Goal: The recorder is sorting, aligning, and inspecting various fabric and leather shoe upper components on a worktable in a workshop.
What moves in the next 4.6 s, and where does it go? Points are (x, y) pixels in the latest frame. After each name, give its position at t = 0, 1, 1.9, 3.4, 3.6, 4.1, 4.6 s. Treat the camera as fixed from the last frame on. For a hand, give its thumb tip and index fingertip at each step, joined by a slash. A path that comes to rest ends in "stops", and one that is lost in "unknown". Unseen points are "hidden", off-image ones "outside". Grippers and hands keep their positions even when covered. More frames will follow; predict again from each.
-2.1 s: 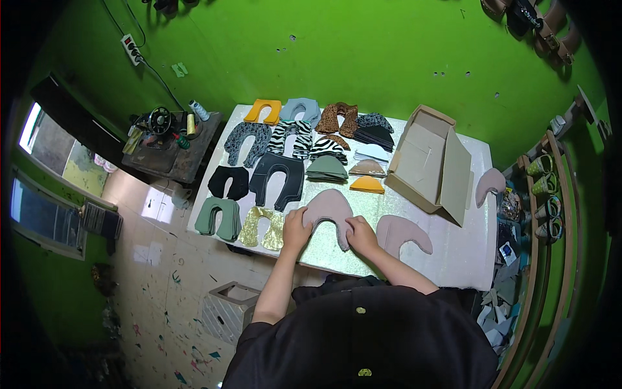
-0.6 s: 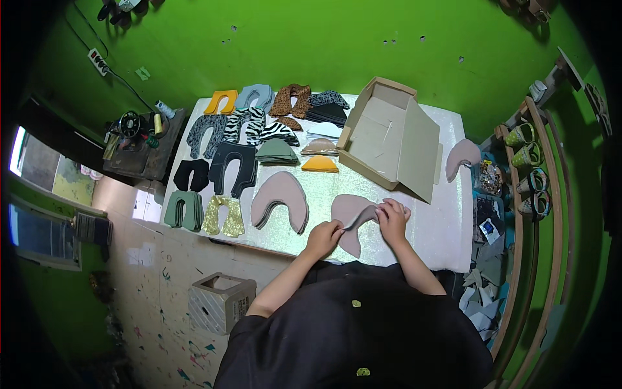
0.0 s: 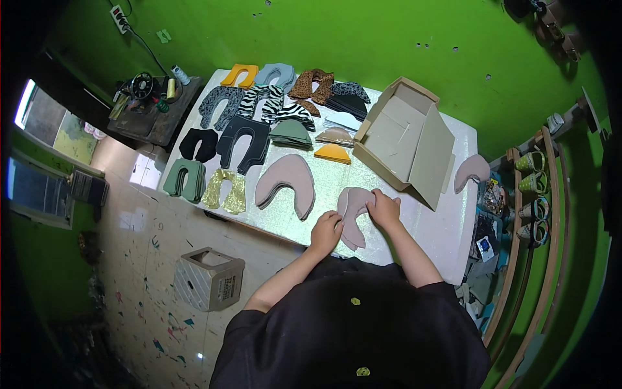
pink U-shaped shoe upper: (357, 203) (331, 173) (342, 205) (293, 169) (294, 159) (294, 171) (295, 172)
pink U-shaped shoe upper: hidden hidden (362, 206) (339, 179) stops
left hand: (342, 224)/(340, 219) (312, 188)/(313, 184) (335, 196)/(342, 192) (275, 159)/(280, 159) (274, 156)/(279, 156) (274, 181)/(272, 175) (274, 184)/(278, 177)
right hand: (368, 204)/(373, 196) (359, 180)/(363, 175) (384, 212)/(373, 201) (349, 183)/(359, 163) (307, 186)/(307, 182) (311, 195)/(319, 204) (326, 193)/(342, 184)

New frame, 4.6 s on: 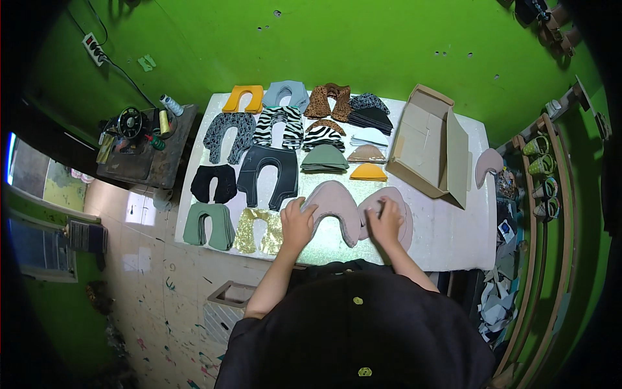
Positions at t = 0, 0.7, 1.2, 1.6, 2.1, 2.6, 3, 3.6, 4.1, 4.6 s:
pink U-shaped shoe upper: (384, 200) (385, 204) (333, 199) (334, 200) (336, 200) (335, 200) (335, 200) (335, 200) (335, 200) hidden
pink U-shaped shoe upper: (406, 220) (406, 220) (406, 220) (406, 220) (406, 220) (406, 220) (396, 214) (392, 208) (392, 210) (360, 208)
left hand: (311, 215)/(314, 206) (353, 217)/(343, 186) (314, 201)/(312, 198) (320, 202)/(310, 200) (320, 203)/(314, 196) (335, 211)/(336, 192) (328, 198)/(330, 192) (344, 207)/(346, 201) (381, 211)/(371, 184) (339, 198)/(337, 197)
right hand: (366, 214)/(379, 202) (397, 209)/(396, 201) (353, 218)/(353, 223) (351, 222)/(358, 230) (353, 222)/(356, 211) (353, 229)/(350, 215) (388, 226)/(416, 214) (405, 208)/(406, 211) (394, 210)/(390, 209) (372, 217)/(370, 212)

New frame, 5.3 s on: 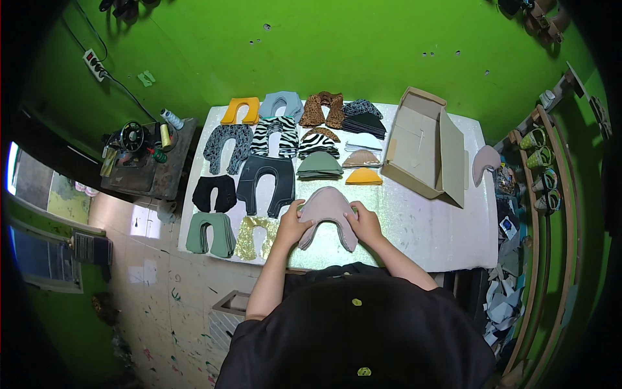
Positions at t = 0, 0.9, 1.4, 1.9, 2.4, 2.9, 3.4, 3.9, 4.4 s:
pink U-shaped shoe upper: (486, 158) (486, 158) (486, 158) (486, 158) (478, 159) (487, 184) (438, 218) (408, 216) (403, 216)
left hand: (315, 224)/(305, 204) (323, 225)/(318, 206) (340, 205)/(339, 197) (425, 209)/(427, 187) (434, 207)/(433, 183) (462, 210)/(459, 184) (429, 227)/(424, 222) (391, 223)/(384, 214) (416, 236)/(414, 227)
right hand: (346, 215)/(350, 208) (330, 223)/(329, 204) (406, 226)/(407, 218) (473, 205)/(475, 200) (480, 166)/(490, 155) (489, 192)/(492, 187) (442, 231)/(447, 211) (420, 235)/(424, 213) (425, 233)/(423, 224)

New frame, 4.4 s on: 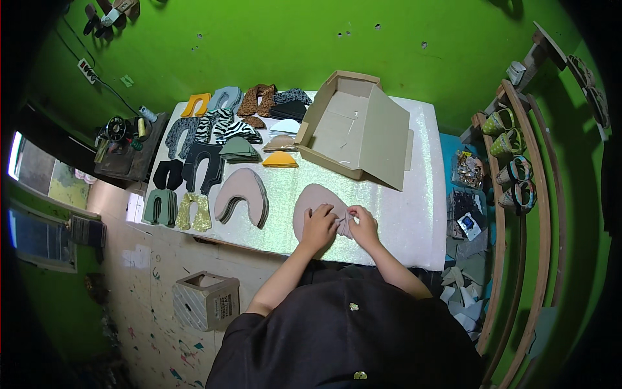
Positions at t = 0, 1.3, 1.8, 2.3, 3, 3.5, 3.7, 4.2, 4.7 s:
pink U-shaped shoe upper: (319, 199) (223, 197) (219, 182) stops
left hand: (336, 223)/(335, 213) (250, 214)/(246, 199) (226, 193)/(228, 193) (234, 195)/(232, 194) (235, 196)/(232, 195) (233, 195)/(237, 188) (234, 186)/(237, 178) (273, 194)/(276, 183) (303, 207)/(305, 201)
right hand: (351, 222)/(349, 212) (261, 211)/(256, 206) (265, 192)/(272, 196) (269, 199)/(276, 203) (270, 205)/(276, 203) (306, 212)/(313, 198) (337, 208)/(349, 198) (339, 205)/(341, 204) (333, 208)/(337, 204)

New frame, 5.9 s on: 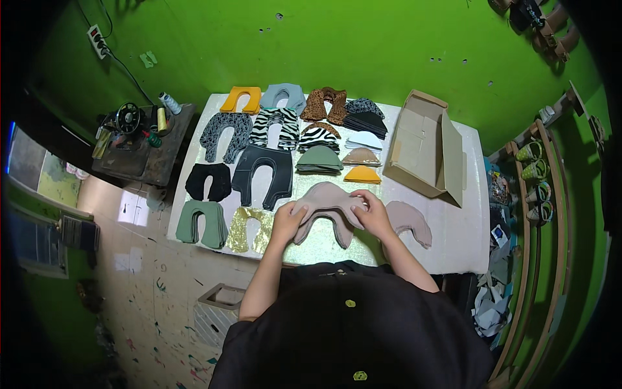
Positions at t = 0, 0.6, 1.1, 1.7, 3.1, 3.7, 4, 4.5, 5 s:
pink U-shaped shoe upper: (405, 216) (405, 216) (405, 216) (403, 215) (427, 226) (415, 227) (418, 224) (373, 207) (326, 199)
left hand: (308, 208)/(307, 209) (302, 217)/(298, 215) (300, 221)/(294, 215) (352, 220)/(353, 210) (407, 237)/(400, 213) (397, 238)/(394, 221) (395, 230)/(393, 226) (348, 216)/(342, 217) (307, 204)/(296, 207)
right hand: (354, 208)/(357, 191) (346, 222)/(347, 208) (345, 228)/(345, 214) (401, 229)/(411, 215) (429, 242)/(438, 231) (423, 241)/(423, 235) (427, 240)/(430, 237) (396, 224)/(396, 223) (347, 216)/(349, 216)

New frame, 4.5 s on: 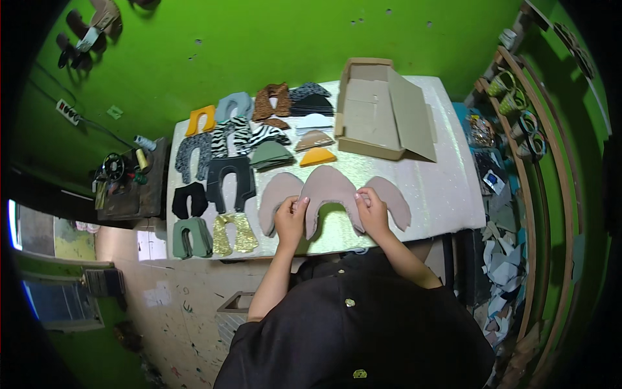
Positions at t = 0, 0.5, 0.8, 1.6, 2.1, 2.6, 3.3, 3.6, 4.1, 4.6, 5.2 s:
pink U-shaped shoe upper: (328, 185) (288, 188) (290, 189) (285, 189) (285, 189) (285, 189) hidden hidden hidden hidden hidden
pink U-shaped shoe upper: (386, 192) (386, 192) (386, 192) (380, 191) (379, 193) (334, 193) (285, 191) (283, 186) (284, 190) stops
left hand: (306, 200)/(302, 202) (271, 198)/(264, 203) (272, 199)/(265, 205) (346, 212)/(346, 198) (367, 218)/(357, 198) (326, 215)/(328, 211) (266, 212)/(262, 208) (267, 209)/(262, 206) (268, 211)/(262, 205) (286, 208)/(283, 199) (363, 222)/(354, 204)
right hand: (358, 197)/(359, 195) (311, 200)/(314, 200) (311, 199)/(316, 200) (369, 207)/(376, 195) (393, 209)/(395, 204) (359, 206)/(357, 200) (311, 205)/(313, 187) (311, 202)/(309, 190) (312, 204)/(313, 198) (320, 208)/(319, 197) (395, 207)/(401, 195)

